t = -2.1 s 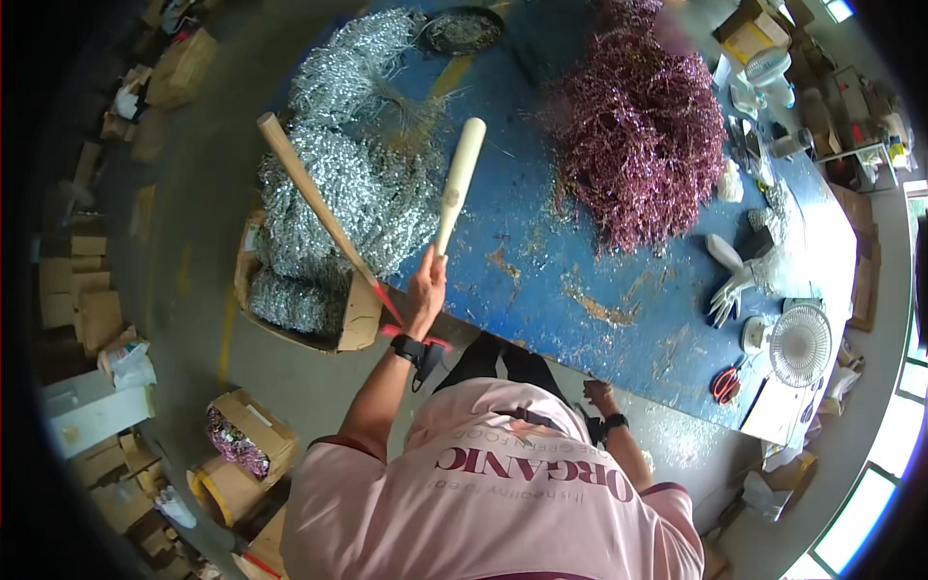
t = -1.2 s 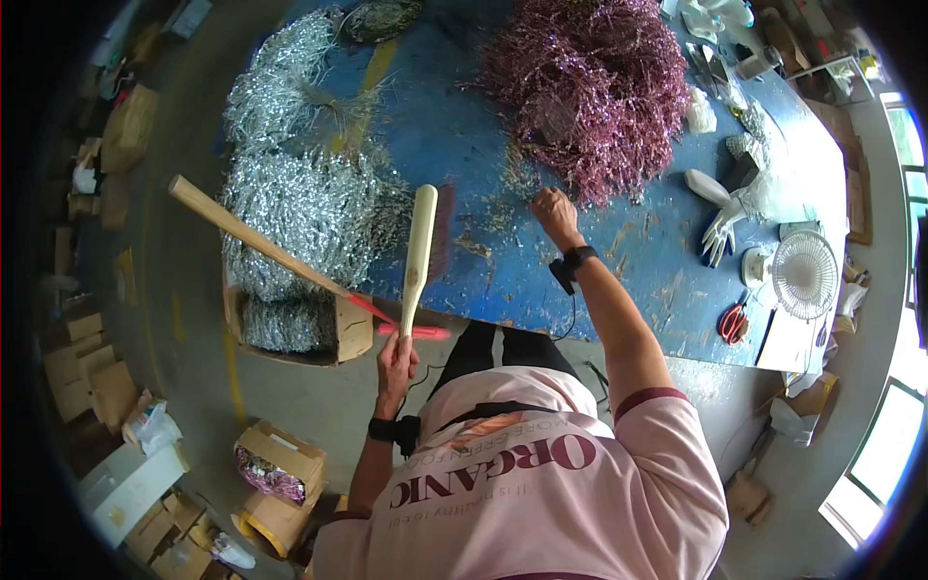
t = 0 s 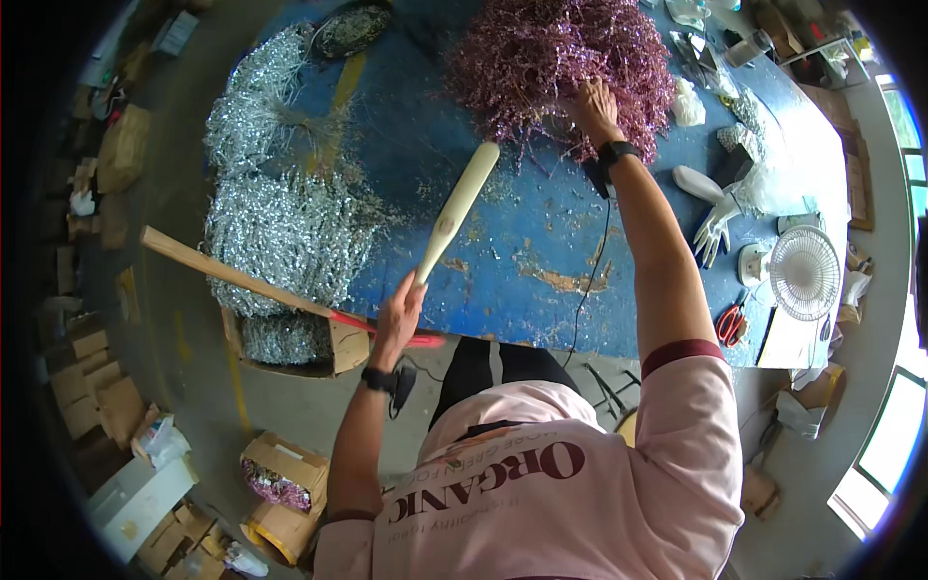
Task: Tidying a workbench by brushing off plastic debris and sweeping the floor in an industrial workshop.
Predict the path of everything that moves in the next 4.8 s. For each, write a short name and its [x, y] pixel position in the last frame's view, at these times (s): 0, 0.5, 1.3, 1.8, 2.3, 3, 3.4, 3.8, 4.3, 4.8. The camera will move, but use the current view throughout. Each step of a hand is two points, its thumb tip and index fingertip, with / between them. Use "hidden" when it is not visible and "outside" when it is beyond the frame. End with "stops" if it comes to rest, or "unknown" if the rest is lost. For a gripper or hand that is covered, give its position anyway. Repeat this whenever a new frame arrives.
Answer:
cream-handled hand brush: [455, 215] [444, 259] [423, 272] [395, 283] [393, 278] [442, 259] [521, 313] [479, 278] [586, 387] [577, 387]
pile of pink tinsel: [563, 65] [561, 85] [573, 68] [573, 68] [573, 68] [573, 68] [573, 68] [573, 68] [573, 68] hidden
left hand: [423, 289]/[417, 271] [410, 336]/[402, 315] [411, 360]/[414, 345] [381, 365]/[390, 368] [379, 364]/[386, 366] [389, 329]/[385, 311] [454, 353]/[456, 332] [432, 328]/[429, 307] [545, 385]/[541, 378] [544, 376]/[543, 371]
right hand: [559, 99]/[582, 89] [555, 118]/[571, 107] [551, 292]/[553, 275] [481, 282]/[480, 284] [389, 160]/[389, 149] [532, 353]/[535, 346] [544, 414]/[549, 408] [540, 430]/[540, 428] [529, 480]/[528, 479] [458, 477]/[450, 474]

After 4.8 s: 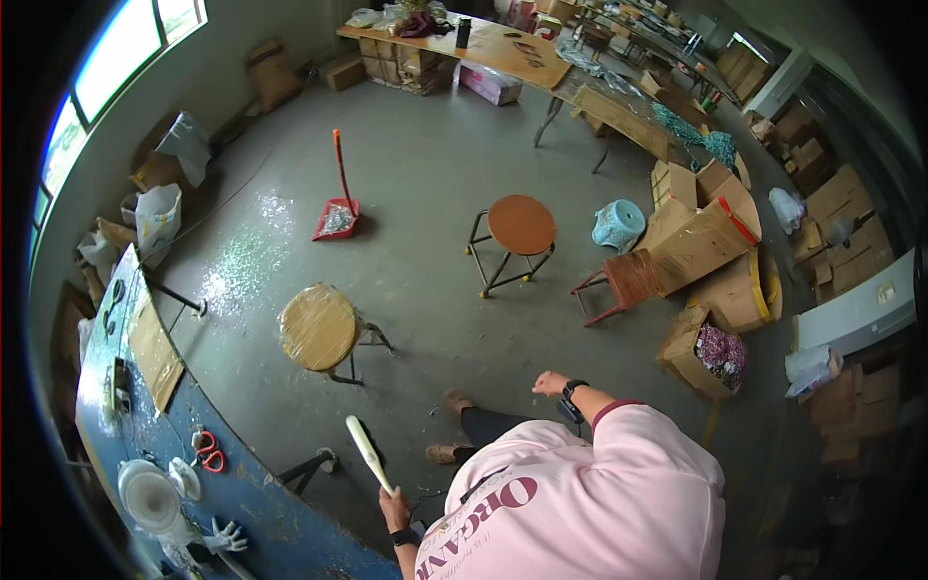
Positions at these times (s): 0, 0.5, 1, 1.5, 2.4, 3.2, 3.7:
cream-handled hand brush: [370, 454] [425, 458] [458, 341] [477, 173] [583, 115] [564, 78] [564, 78]
left hand: [397, 488]/[396, 489] [428, 478]/[424, 481] [455, 369]/[451, 371] [487, 199]/[478, 198] [582, 123]/[575, 124] [564, 108]/[554, 105] [540, 143]/[537, 150]
right hand: [532, 391]/[538, 392] [542, 382]/[545, 384] [591, 323]/[593, 329] [610, 334]/[609, 335] [623, 221]/[623, 227] [626, 121]/[626, 125] [617, 107]/[619, 102]

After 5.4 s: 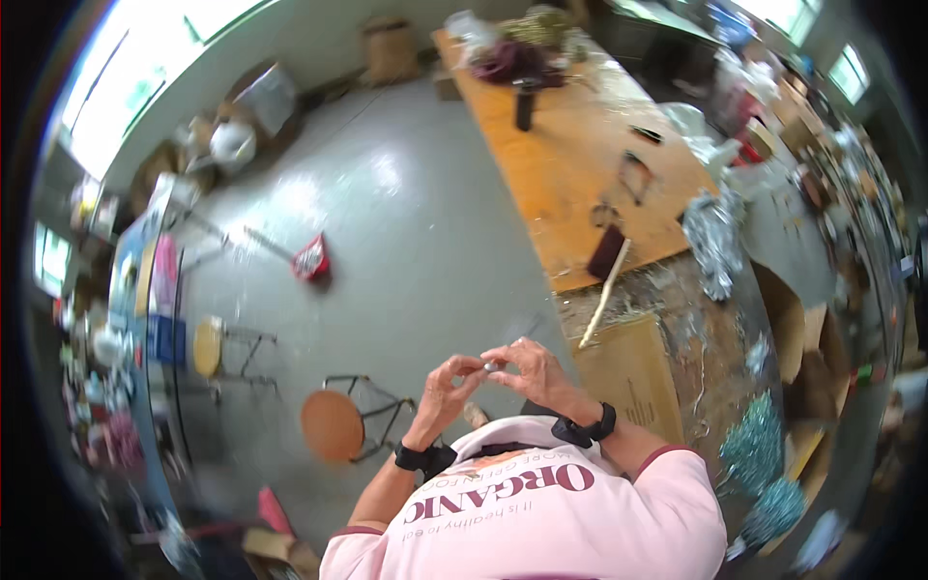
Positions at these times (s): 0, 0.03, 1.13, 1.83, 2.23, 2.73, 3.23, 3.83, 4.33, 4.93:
bundle of smooth silver strands: [490, 368] [476, 373] [274, 527] [232, 573] [226, 560] [189, 537] [152, 514] [127, 493] [114, 486] [101, 487]
left hand: [485, 380]/[483, 370] [473, 380]/[471, 371] [274, 541]/[282, 536] outside outside [222, 579]/[224, 575] [173, 545]/[174, 542] [139, 490]/[141, 489] [130, 485]/[130, 486] [115, 499]/[115, 499]
right hand: [495, 378]/[494, 360] [487, 379]/[483, 363] [330, 469]/[334, 467] [231, 464]/[234, 472] [212, 467]/[215, 471] [184, 450]/[188, 455] [151, 455]/[157, 452] [132, 481]/[140, 484] [123, 478]/[130, 485] [121, 459]/[126, 462]

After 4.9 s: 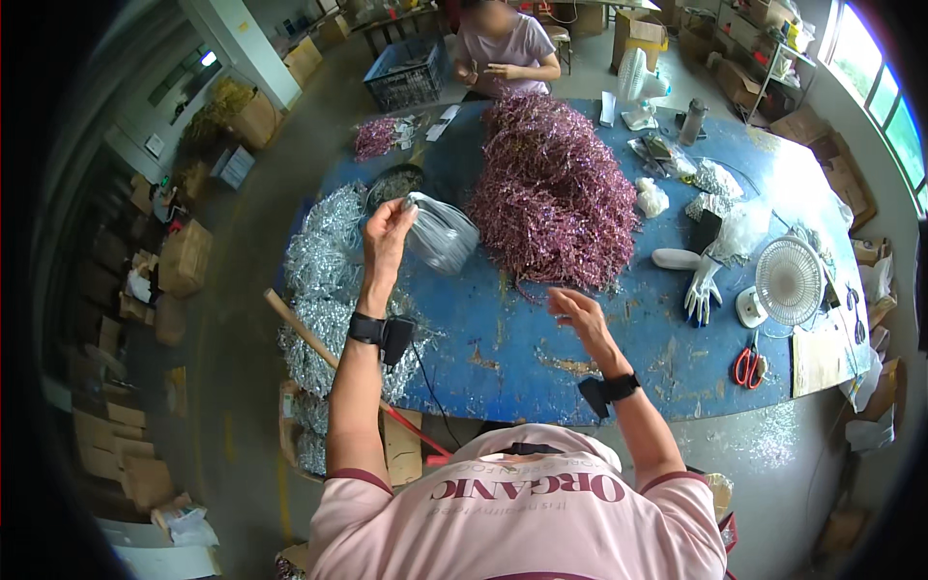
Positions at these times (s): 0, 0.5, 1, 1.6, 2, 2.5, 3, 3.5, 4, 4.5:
bundle of smooth silver strands: [441, 232] [434, 228] [485, 273] [498, 287] [511, 288] [545, 300] [529, 321] [515, 323] [532, 331] [565, 336]
left hand: [413, 206]/[413, 200] [411, 200]/[413, 195] [477, 262]/[480, 258] [490, 277]/[493, 274] [464, 263]/[503, 271] [495, 325]/[512, 321] [494, 343]/[502, 327] [480, 338]/[480, 316] [496, 334]/[488, 311] [517, 374]/[521, 353]
right hand: [563, 294]/[553, 291] [565, 309]/[560, 306] [471, 284]/[484, 242] [489, 288]/[491, 267] [515, 250]/[501, 254] [578, 243]/[568, 240] [578, 253]/[566, 255] [581, 258]/[566, 261] [596, 276]/[584, 284] [618, 262]/[608, 280]

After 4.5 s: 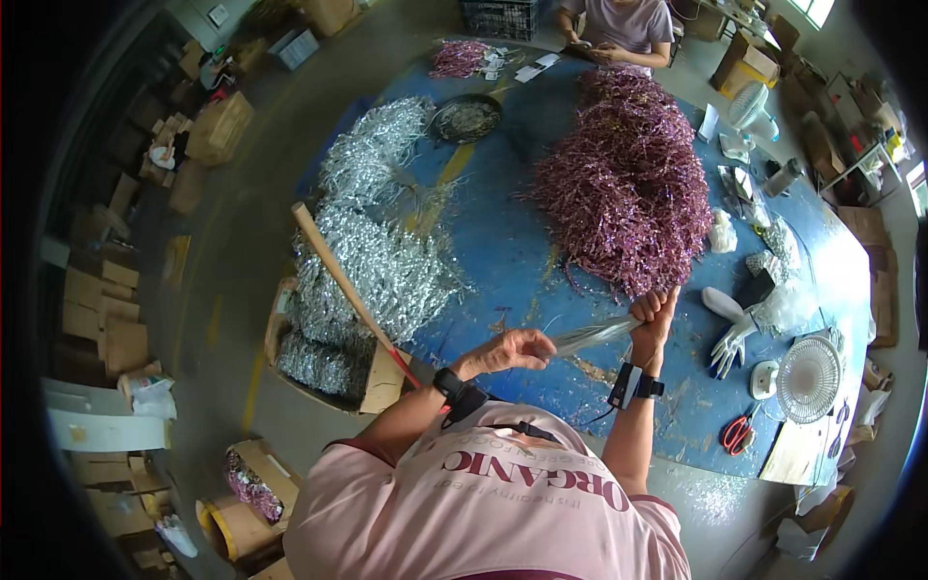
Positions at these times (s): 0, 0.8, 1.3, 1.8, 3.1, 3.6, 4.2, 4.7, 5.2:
red broom with wooden handle: [362, 312] [362, 312] [362, 312] [362, 312] [362, 415] [502, 490] [661, 548] [683, 567] [747, 560]
bundle of smooth silver strands: [592, 335] [562, 333] [710, 301] [697, 299] [697, 299] [697, 299] hidden hidden hidden
left hand: [543, 367]/[555, 348] [529, 354]/[539, 335] [499, 319]/[505, 315] [653, 476]/[699, 441] [400, 431]/[402, 439] [532, 510]/[523, 519] [681, 563]/[673, 569] outside unknown
right hand: [674, 289]/[659, 303] [669, 301]/[649, 300] [727, 285]/[723, 283] [650, 363]/[646, 357] [535, 554]/[530, 552] outside outside outside [734, 549]/[736, 547]

